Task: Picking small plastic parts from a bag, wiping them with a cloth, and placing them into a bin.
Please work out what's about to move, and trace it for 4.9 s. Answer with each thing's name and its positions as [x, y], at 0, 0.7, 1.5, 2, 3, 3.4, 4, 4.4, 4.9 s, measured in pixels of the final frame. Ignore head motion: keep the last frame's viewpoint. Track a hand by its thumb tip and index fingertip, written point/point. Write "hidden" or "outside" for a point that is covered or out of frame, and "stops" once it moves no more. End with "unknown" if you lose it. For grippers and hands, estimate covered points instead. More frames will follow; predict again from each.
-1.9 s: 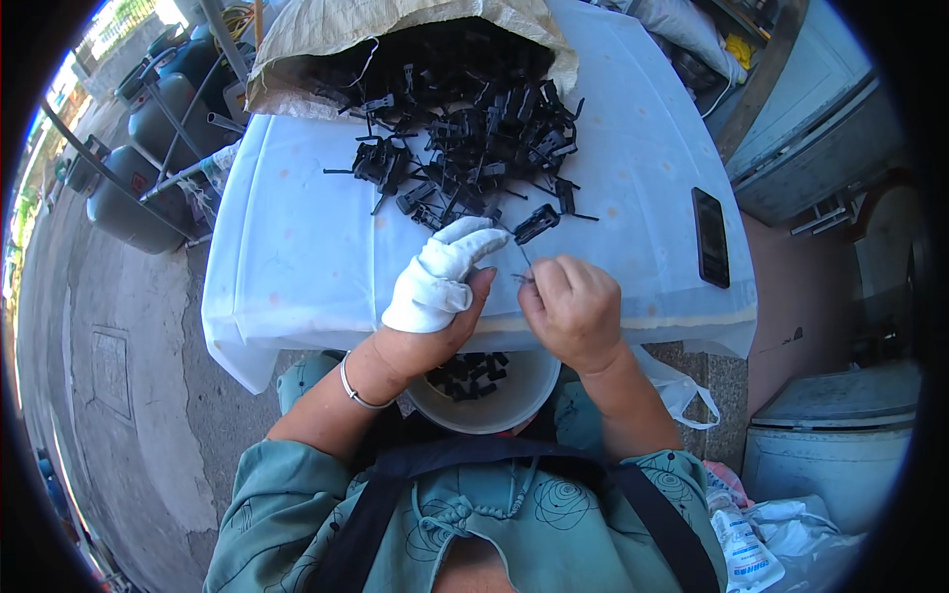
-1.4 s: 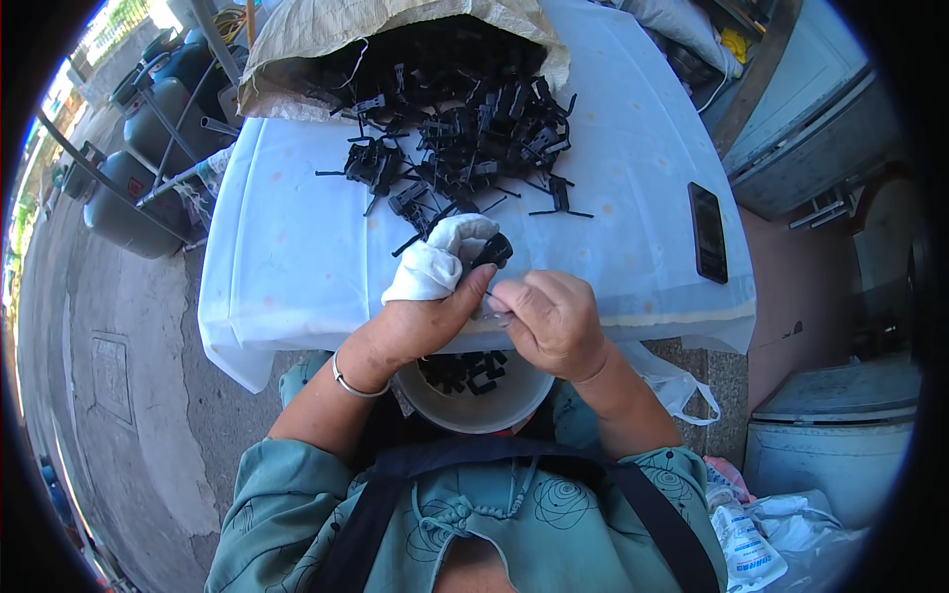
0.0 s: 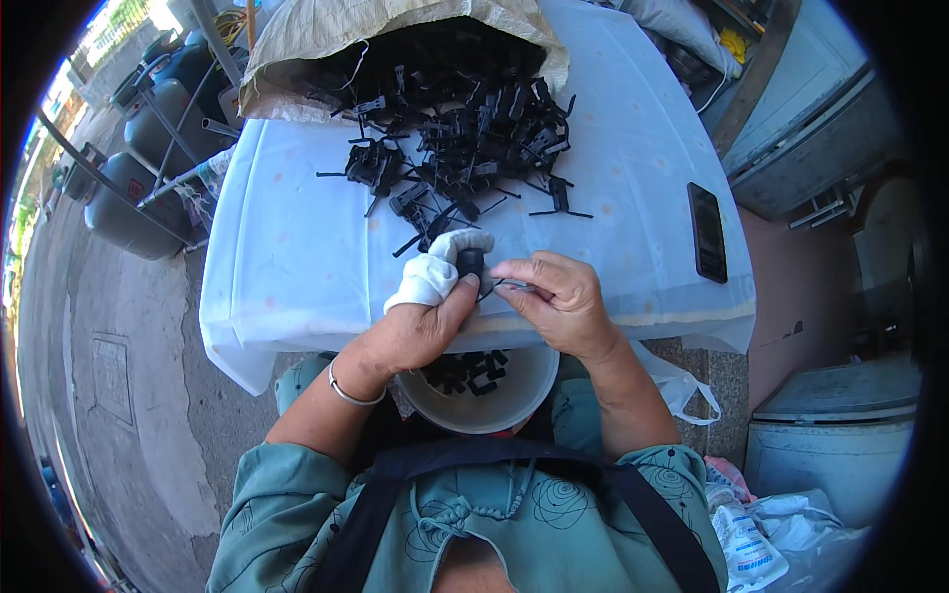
small metal blade: [512, 285] [502, 287] [492, 289] [509, 270] [495, 275] [513, 271] [552, 239] [570, 223] [499, 278]
black plastic part: [470, 265] [466, 302] hidden hidden hidden hidden hidden hidden hidden
black plastic part: hidden [451, 251] [470, 288] [489, 273] [454, 260] [474, 278] [468, 272] hidden hidden
black plastic part: [559, 194] [559, 194] [559, 194] [559, 194] [559, 194] [559, 194] [559, 194] [558, 201] [478, 258]
left hand: [473, 273]/[481, 229] [467, 312]/[466, 277] [459, 267]/[470, 268] [488, 290]/[488, 256] [465, 271]/[456, 246] [474, 296]/[493, 260] [472, 288]/[477, 263] [484, 282]/[493, 267] [472, 261]/[470, 240]
right hand: [499, 288]/[500, 271] [480, 306]/[495, 309] [502, 287]/[472, 253] [486, 280]/[501, 267] [492, 270]/[493, 268] [490, 286]/[498, 268] [481, 277]/[495, 291] [574, 230]/[577, 220] [477, 303]/[489, 270]

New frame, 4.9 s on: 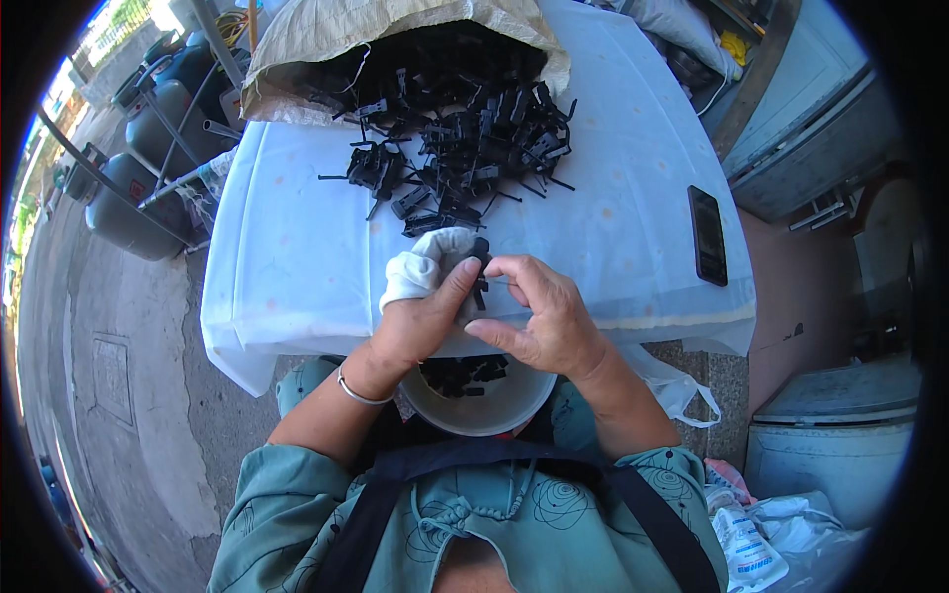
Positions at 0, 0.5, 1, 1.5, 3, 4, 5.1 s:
small metal blade: [500, 280] [500, 273] [494, 272] [489, 271] [508, 241] [504, 271] [498, 277]
black plastic part: [479, 261] [483, 273] [474, 269] [444, 255] hidden hidden hidden
black plastic part: hidden hidden hidden hidden [421, 225] [470, 287] [434, 252]
left hand: [473, 264]/[471, 243] [483, 293]/[483, 260] [478, 291]/[473, 263] [459, 268]/[448, 230] [411, 234]/[415, 209] [476, 306]/[480, 270] [444, 268]/[442, 238]
right hand: [478, 305]/[490, 273] [495, 284]/[508, 292] [483, 276]/[492, 292] [481, 281]/[483, 275] [495, 249]/[515, 269] [478, 277]/[493, 274] [483, 285]/[480, 272]

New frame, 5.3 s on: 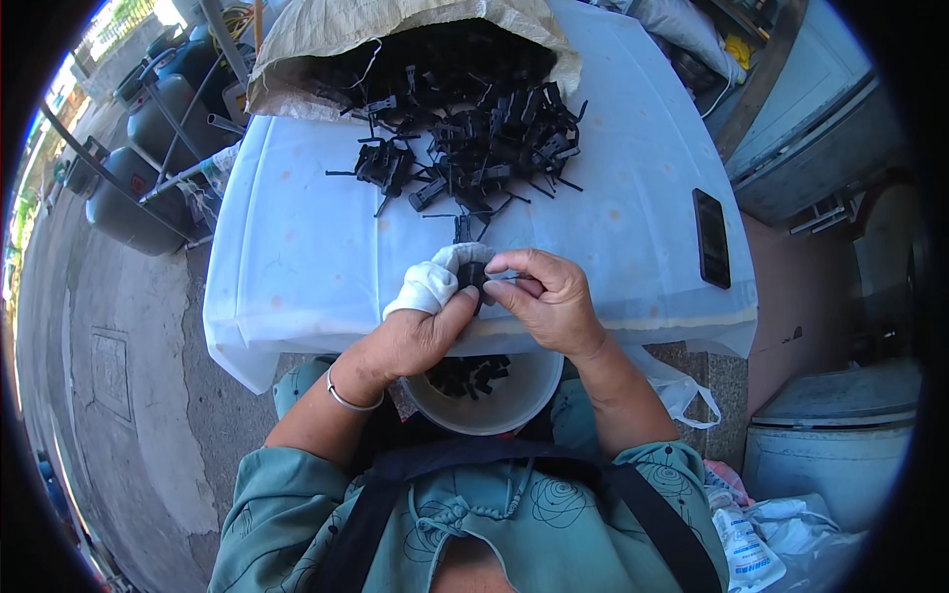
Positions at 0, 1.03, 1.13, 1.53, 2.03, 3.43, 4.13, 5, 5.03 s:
small metal blade: [507, 276] hidden hidden hidden hidden [500, 272] [518, 297] hidden hidden
black plastic part: [472, 277] [466, 307] [466, 307] hidden hidden hidden hidden hidden hidden
black plastic part: [463, 230] [465, 236] [456, 236] [493, 278] [511, 308] [481, 271] [461, 259] [463, 275] [460, 276]
left hand: [474, 287]/[485, 255] [452, 286]/[454, 276] [433, 258]/[441, 244] [460, 287]/[478, 249] [506, 323]/[506, 298] [486, 288]/[481, 255] [462, 261]/[469, 235] [472, 295]/[480, 273] [470, 295]/[477, 273]
right hand: [492, 287]/[495, 271] [457, 254]/[483, 233] [457, 254]/[478, 230] [495, 305]/[507, 300] [507, 280]/[514, 300] [499, 281]/[498, 298] [504, 295]/[504, 284] [476, 282]/[492, 294] [471, 282]/[488, 294]

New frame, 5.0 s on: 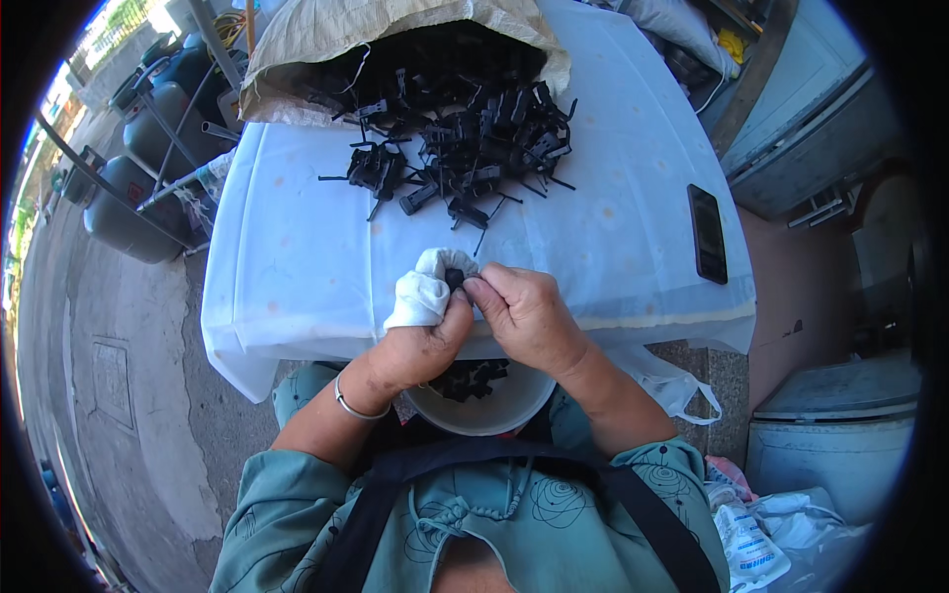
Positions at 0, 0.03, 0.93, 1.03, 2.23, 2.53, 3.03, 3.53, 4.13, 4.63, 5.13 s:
small metal blade: hidden hidden hidden hidden [493, 267] [497, 270] [504, 275] [511, 280] [502, 279] hidden hidden
black plastic part: [469, 215] [469, 215] [440, 265] [448, 268] [477, 269] [470, 268] [468, 268] [448, 258] [465, 274] [464, 276] [521, 304]
left hand: [465, 296]/[473, 274] [462, 297]/[469, 274] [463, 264]/[455, 243] [474, 264]/[465, 241] [476, 290]/[476, 258] [474, 288]/[471, 255] [479, 286]/[471, 258] [455, 262]/[458, 224] [472, 292]/[486, 260] [471, 293]/[481, 274] [490, 309]/[495, 284]
right hand: [469, 283]/[485, 295] [464, 283]/[481, 295] [493, 293]/[490, 280] [505, 287]/[504, 271] [493, 275]/[497, 284] [480, 273]/[488, 287] [484, 272]/[481, 289] [498, 286]/[496, 268] [489, 286]/[500, 293] [474, 283]/[482, 296] [503, 178]/[505, 147]

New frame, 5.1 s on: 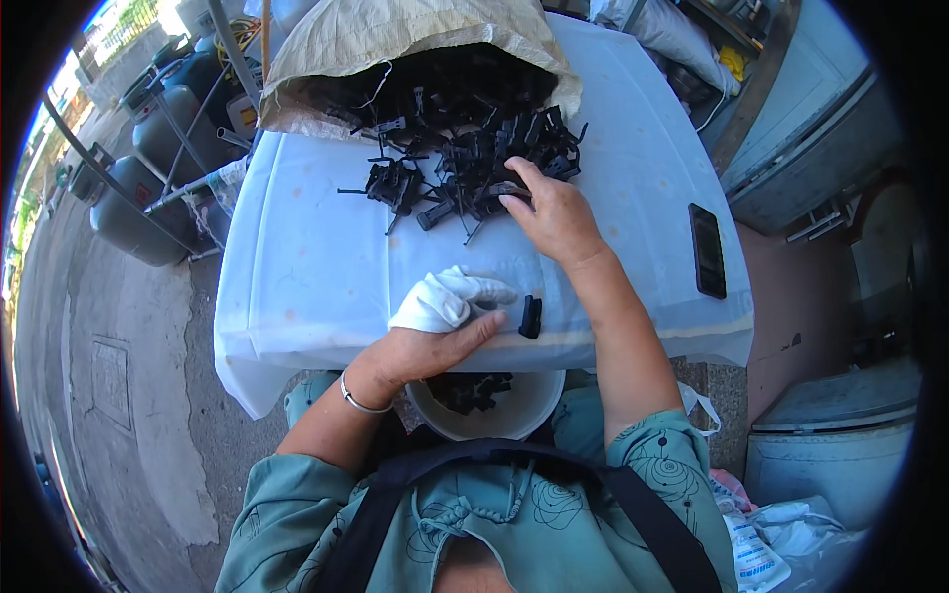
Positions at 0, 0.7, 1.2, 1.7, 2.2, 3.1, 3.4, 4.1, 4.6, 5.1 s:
small metal blade: hidden [547, 231] [536, 258] [523, 288] [538, 273] [515, 283] [509, 286] [508, 274] [520, 253] [531, 234]
black plastic part: hidden [514, 223] [523, 261] [494, 273] [505, 272] [494, 274] [473, 258] [488, 276] [473, 276] hidden
left hand: [502, 320]/[506, 297] [524, 306]/[537, 282] [466, 243]/[472, 245] [497, 267]/[494, 253] [505, 292]/[506, 263] [502, 286]/[504, 252] [482, 270]/[475, 240] [490, 287]/[499, 265] [480, 290]/[487, 262] [461, 273]/[464, 256]
right hand: [513, 197]/[515, 168] [534, 238]/[544, 210] [541, 266]/[524, 233] [534, 288]/[523, 248] [518, 275]/[527, 279] [505, 276]/[504, 293] [508, 282]/[506, 271] [507, 282]/[515, 295] [482, 281]/[492, 297] [525, 242]/[528, 218]

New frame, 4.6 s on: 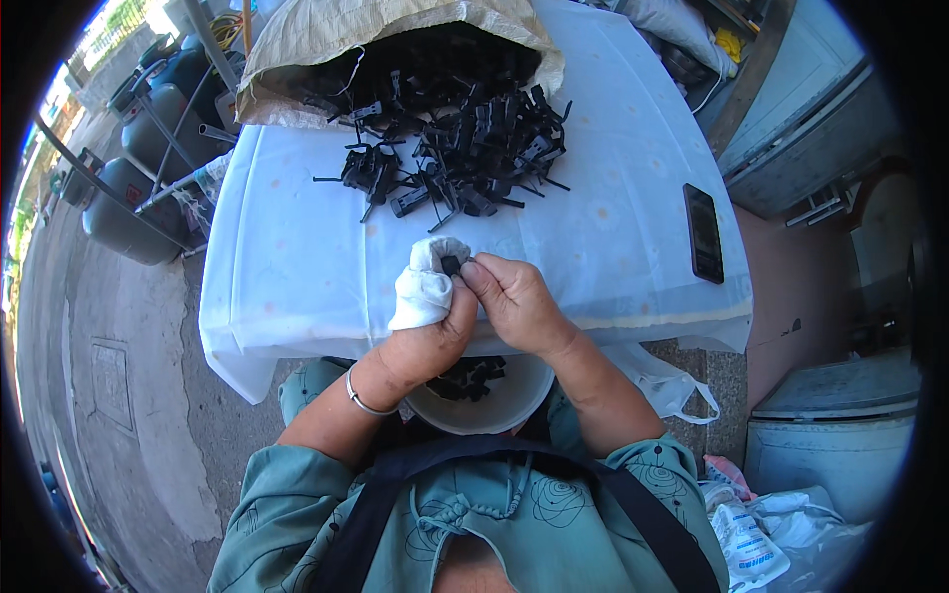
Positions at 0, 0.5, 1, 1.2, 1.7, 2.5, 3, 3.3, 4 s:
small metal blade: [502, 240] [514, 220] [513, 274] [494, 302] [488, 262] [486, 265] [484, 267] [497, 280] hidden
black plastic part: hidden [493, 207] [480, 264] [479, 258] [472, 263] [461, 264] [447, 247] [456, 263] [457, 269]
left hand: [460, 280]/[465, 251] [438, 263]/[441, 245] [474, 279]/[472, 246] [475, 269]/[476, 238] [472, 284]/[474, 249] [469, 282]/[467, 255] [456, 262]/[449, 237] [460, 272]/[467, 235] [462, 284]/[473, 266]
right hand: [461, 271]/[473, 287] [509, 228]/[510, 203] [507, 277]/[504, 243] [475, 305]/[492, 286] [484, 273]/[490, 287] [475, 270]/[480, 289] [483, 265]/[480, 260] [485, 284]/[487, 265] [475, 272]/[487, 285]

